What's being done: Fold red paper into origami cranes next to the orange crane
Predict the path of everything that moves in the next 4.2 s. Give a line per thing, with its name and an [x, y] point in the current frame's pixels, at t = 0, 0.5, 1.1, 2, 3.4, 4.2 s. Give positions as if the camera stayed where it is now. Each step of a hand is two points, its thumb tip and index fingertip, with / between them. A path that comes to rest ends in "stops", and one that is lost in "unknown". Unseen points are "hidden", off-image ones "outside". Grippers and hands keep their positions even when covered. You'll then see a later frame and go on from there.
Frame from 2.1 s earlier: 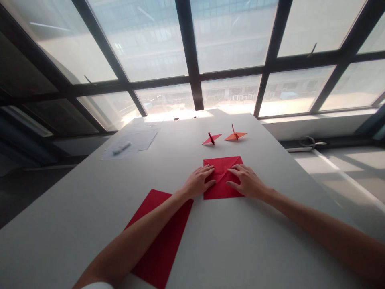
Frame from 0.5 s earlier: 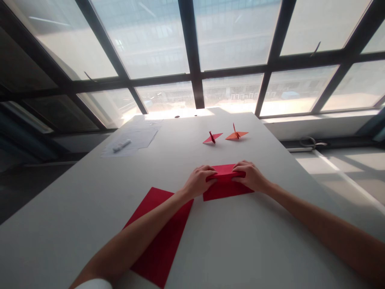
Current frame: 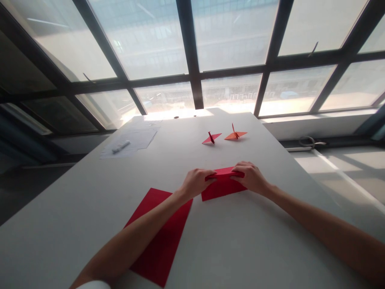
left hand: [216, 178]/[218, 173] [214, 178]/[219, 172] [216, 182]/[218, 168] [216, 180]/[217, 174] [210, 180]/[217, 169] [206, 179]/[204, 167]
right hand: [233, 176]/[232, 174] [235, 177]/[228, 168] [230, 184]/[227, 170] [231, 179]/[228, 176] [233, 178]/[227, 170] [228, 176]/[220, 162]

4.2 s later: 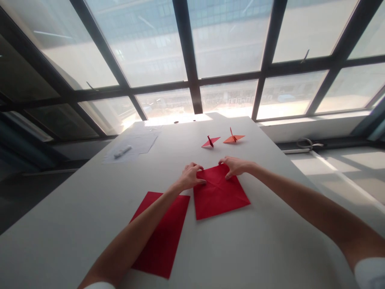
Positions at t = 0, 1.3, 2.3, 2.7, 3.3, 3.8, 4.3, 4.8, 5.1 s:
creased red square origami paper: [218, 189] [226, 185] [225, 184] [227, 190] [226, 189] [226, 187] stops
left hand: [206, 181]/[204, 170] [220, 191]/[222, 172] [217, 185]/[220, 183] [217, 185]/[222, 174] [217, 188]/[220, 174] [224, 194]/[219, 186] [221, 192]/[218, 189] [219, 191]/[218, 189] [217, 191]/[217, 189]
right hand: [227, 178]/[219, 165] [230, 189]/[226, 172] [237, 178]/[233, 173] [236, 180]/[230, 173] [232, 191]/[229, 175] [229, 189]/[229, 179] [229, 188]/[231, 185] stops

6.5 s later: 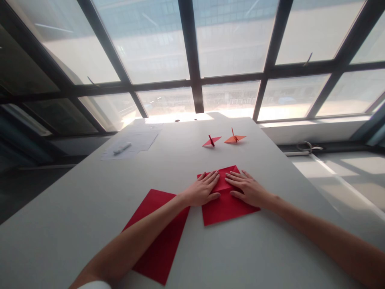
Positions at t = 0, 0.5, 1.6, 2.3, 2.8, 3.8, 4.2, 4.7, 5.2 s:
creased red square origami paper: [224, 194] [226, 194] [229, 199] [230, 197] [231, 200] [234, 198] [231, 190] [230, 191] [228, 197]
left hand: [220, 195]/[221, 175] [222, 193]/[222, 185] [222, 191]/[223, 174] [220, 187]/[225, 177] [224, 186]/[224, 184] [232, 200]/[228, 189] [224, 182]/[223, 182] [225, 185]/[226, 181] [224, 178]/[225, 178]
right hand: [231, 193]/[224, 179] [231, 185]/[228, 185] [233, 178]/[236, 171] [239, 173]/[239, 163] [236, 174]/[236, 168] [234, 175]/[234, 171] [237, 171]/[238, 166] [232, 184]/[227, 183] [230, 185]/[227, 181]

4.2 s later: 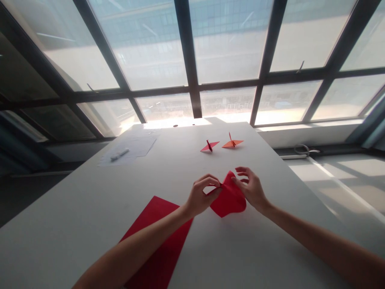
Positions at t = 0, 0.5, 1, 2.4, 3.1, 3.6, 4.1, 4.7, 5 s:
creased red square origami paper: [229, 197] [227, 198] [226, 204] [221, 188] [222, 182] [221, 195] [220, 198] [220, 205] [220, 201]
left hand: [221, 188]/[221, 188] [222, 191]/[223, 187] [221, 184]/[223, 184] [216, 178]/[218, 178] [221, 188]/[223, 184] [220, 184]/[217, 182] [221, 186]/[220, 184] [223, 188]/[223, 185] [219, 183]/[219, 180]
right hand: [234, 177]/[235, 171] [229, 190]/[224, 190] [227, 191]/[224, 188] [227, 190]/[224, 189] [228, 185]/[225, 185] [227, 193]/[224, 196] [228, 196]/[227, 201] [228, 201]/[226, 206] [226, 189]/[223, 188]

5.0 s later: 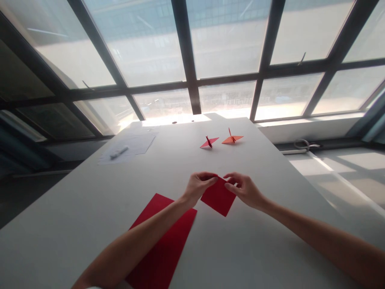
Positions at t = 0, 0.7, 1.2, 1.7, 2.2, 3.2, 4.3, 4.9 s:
creased red square origami paper: [220, 196] [224, 190] [225, 192] [223, 186] [221, 183] [222, 208] [221, 195] [218, 187]
left hand: [219, 178]/[219, 176] [216, 177]/[214, 177] [220, 182]/[214, 180] [216, 177]/[210, 176] [216, 178]/[216, 178] [224, 190]/[223, 191] [223, 183]/[224, 186] [219, 180]/[220, 179]
right hand: [226, 185]/[223, 183] [230, 176]/[230, 179] [230, 177]/[230, 179] [228, 179]/[225, 181] [226, 182]/[224, 181] [225, 195]/[225, 201] [225, 185]/[228, 193] [224, 187]/[221, 182]

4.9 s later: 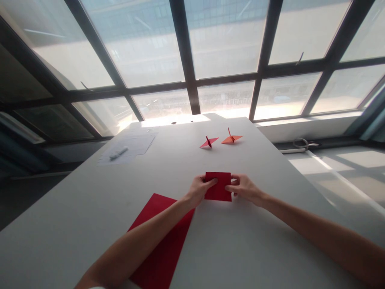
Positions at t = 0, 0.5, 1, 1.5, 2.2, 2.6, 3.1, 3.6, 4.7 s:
creased red square origami paper: [218, 186] [222, 174] [219, 182] [221, 189] [222, 189] [217, 180] [220, 178] [222, 173] [224, 195]
left hand: [220, 180]/[221, 178] [218, 178]/[222, 178] [217, 178]/[220, 178] [217, 178]/[218, 178] [217, 178]/[218, 177] [216, 176]/[218, 176] [208, 170]/[216, 174] [218, 178]/[223, 180] [222, 183]/[225, 184]
right hand: [225, 186]/[222, 181] [227, 180]/[225, 178] [226, 189]/[223, 188] [225, 186]/[221, 183] [226, 181]/[224, 183] [225, 183]/[223, 184] [226, 181]/[225, 181] [229, 176]/[228, 179] [227, 179]/[228, 185]

